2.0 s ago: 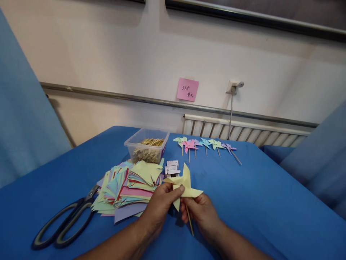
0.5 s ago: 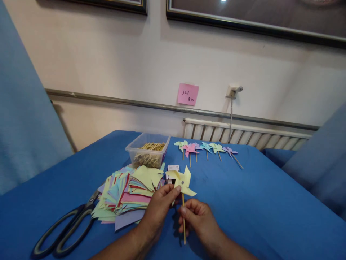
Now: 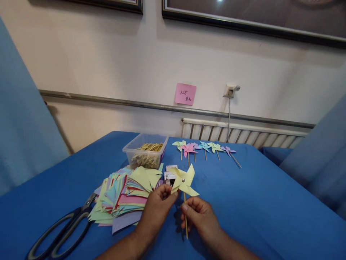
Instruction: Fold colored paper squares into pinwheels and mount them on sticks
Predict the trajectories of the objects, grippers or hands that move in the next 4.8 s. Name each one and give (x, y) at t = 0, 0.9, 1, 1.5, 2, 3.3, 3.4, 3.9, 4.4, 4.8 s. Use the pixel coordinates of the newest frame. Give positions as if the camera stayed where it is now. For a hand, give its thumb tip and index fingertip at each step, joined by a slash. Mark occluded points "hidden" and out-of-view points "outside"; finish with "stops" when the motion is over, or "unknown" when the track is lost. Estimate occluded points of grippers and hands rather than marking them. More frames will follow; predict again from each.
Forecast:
yellow paper pinwheel on a stick: (183, 182) (183, 182) (183, 182) (182, 182) (175, 190) (201, 150) stops
left hand: (179, 193)/(175, 196) (171, 182)/(169, 179) (173, 183)/(172, 183) (185, 195)/(183, 190) (177, 188)/(174, 202) (185, 209)/(186, 209) (185, 210)/(186, 210) (186, 210)/(187, 210) (187, 211)/(189, 212) (186, 221)/(186, 225)
right hand: (182, 204)/(183, 211) (183, 202)/(184, 212) (183, 203)/(184, 211) (183, 204)/(184, 213) (177, 215)/(179, 221) (204, 164)/(204, 168) (204, 164)/(204, 168) (205, 164)/(205, 167) (204, 164)/(206, 167) (203, 166)/(204, 170)

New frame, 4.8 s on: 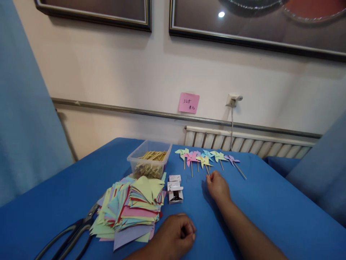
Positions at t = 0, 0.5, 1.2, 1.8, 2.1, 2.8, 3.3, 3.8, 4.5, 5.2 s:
yellow paper square with slit corners: (148, 187) (148, 187) (148, 187) (148, 187) (152, 185) (148, 184) (147, 185) (145, 185) (137, 166) (195, 196)
left hand: (192, 238)/(192, 242) (193, 241)/(192, 247) (156, 153)/(151, 155) (150, 199)/(162, 185) (148, 196)/(150, 198) (142, 191)/(141, 199) (141, 193)/(137, 201) (145, 191)/(135, 202) (135, 171)/(130, 173) (189, 193)/(186, 182)
right hand: (207, 176)/(209, 180) (190, 212)/(191, 213) (185, 208)/(186, 209) (186, 212)/(186, 212) (186, 214)/(186, 213) (186, 218)/(185, 218) (184, 220)/(184, 219) (184, 221)/(182, 222) (183, 214)/(185, 217) (205, 192)/(204, 194)

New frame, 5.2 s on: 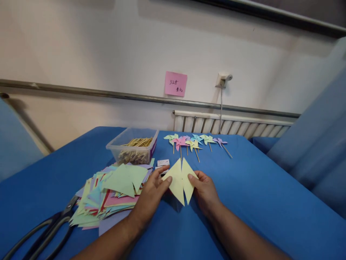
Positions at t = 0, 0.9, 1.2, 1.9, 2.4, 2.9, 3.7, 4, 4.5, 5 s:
yellow paper square with slit corners: (181, 180) (168, 180) (169, 192) (174, 180) (174, 181) (175, 182) (175, 193) (176, 196) (181, 186) (174, 186)
left hand: (173, 178)/(171, 167) (166, 180)/(169, 172) (169, 186)/(171, 184) (167, 182)/(168, 167) (171, 184)/(178, 178) (176, 187)/(177, 177) (177, 196)/(178, 183) (177, 198)/(177, 188) (181, 192)/(184, 185) (176, 187)/(179, 182)
right hand: (190, 175)/(189, 177) (187, 189)/(185, 174) (185, 194)/(179, 189) (184, 186)/(184, 188) (180, 188)/(183, 190) (179, 188)/(184, 191) (184, 185)/(186, 175) (176, 196)/(179, 182) (184, 184)/(185, 175) (188, 182)/(184, 178)

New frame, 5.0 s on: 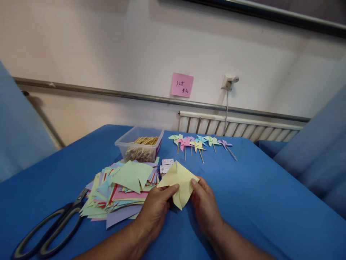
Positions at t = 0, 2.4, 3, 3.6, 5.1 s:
yellow paper square with slit corners: (179, 183) (177, 186) (177, 202) (185, 183) (175, 186)
left hand: (181, 185)/(184, 180) (179, 188)/(180, 187) (180, 205)/(184, 207) (182, 190)/(186, 185) (176, 187)/(180, 182)
right hand: (192, 181)/(189, 176) (181, 192)/(186, 197) (179, 203)/(178, 198) (187, 182)/(186, 183) (180, 192)/(184, 198)

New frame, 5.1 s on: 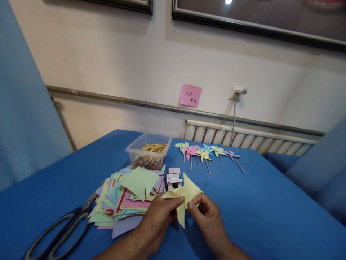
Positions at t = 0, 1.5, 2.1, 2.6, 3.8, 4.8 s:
yellow paper square with slit corners: (184, 196) (186, 197) (188, 211) (191, 202) (182, 191) (187, 196)
left hand: (186, 198)/(189, 193) (188, 197)/(189, 201) (188, 212)/(189, 213) (191, 204)/(191, 204) (180, 189)/(182, 182) (188, 197)/(186, 204)
right hand: (189, 204)/(193, 210) (190, 202)/(195, 210) (195, 204)/(192, 204) (192, 198)/(193, 200) (188, 211)/(186, 200) (191, 201)/(194, 207)

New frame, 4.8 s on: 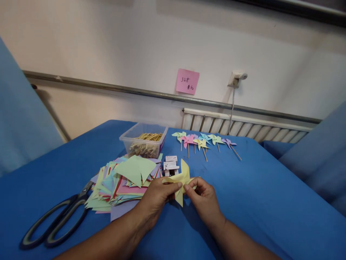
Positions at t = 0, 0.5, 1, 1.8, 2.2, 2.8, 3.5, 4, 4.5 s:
yellow paper square with slit corners: (182, 182) (182, 183) (182, 189) (185, 185) (171, 166) (163, 162) stops
right hand: (185, 186)/(188, 192) (185, 186)/(188, 191) (189, 185)/(190, 173) (186, 184)/(190, 178) (193, 177)/(192, 175) (173, 173)/(170, 170) (174, 174)/(169, 174) (173, 174)/(173, 174) (172, 174)/(176, 175)

